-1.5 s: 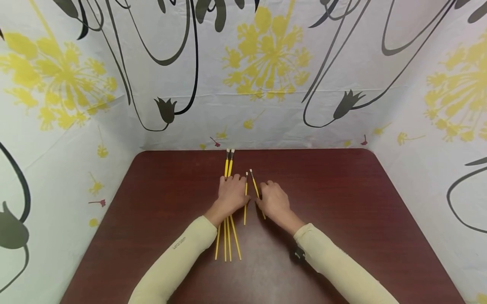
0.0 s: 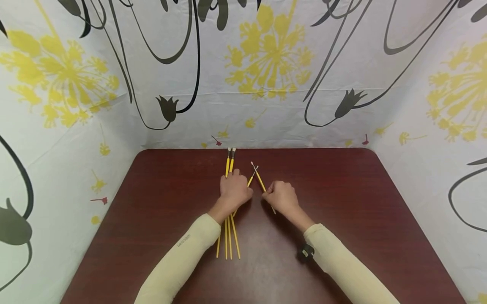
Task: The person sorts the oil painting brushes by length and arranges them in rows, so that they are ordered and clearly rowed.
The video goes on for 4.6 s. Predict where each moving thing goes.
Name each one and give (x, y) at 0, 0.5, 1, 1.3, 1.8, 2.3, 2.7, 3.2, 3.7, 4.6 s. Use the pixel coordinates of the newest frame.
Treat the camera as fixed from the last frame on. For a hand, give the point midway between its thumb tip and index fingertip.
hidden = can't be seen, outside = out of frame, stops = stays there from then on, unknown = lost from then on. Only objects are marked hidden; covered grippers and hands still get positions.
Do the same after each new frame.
thin yellow paintbrush: (246, 190) (245, 190) (240, 201) (238, 207) (237, 218) (237, 223) stops
thin yellow paintbrush: (263, 187) (260, 186) (258, 201) (256, 208) (250, 218) (247, 222) (243, 224) stops
left hand: (250, 191) (248, 192) (242, 202) (240, 210) (239, 217) (239, 222) (239, 222) (238, 224) (237, 223) (235, 217)
right hand: (272, 197) (268, 195) (265, 208) (263, 216) (258, 226) (254, 230) (252, 233) (251, 236) (251, 236) (248, 229)

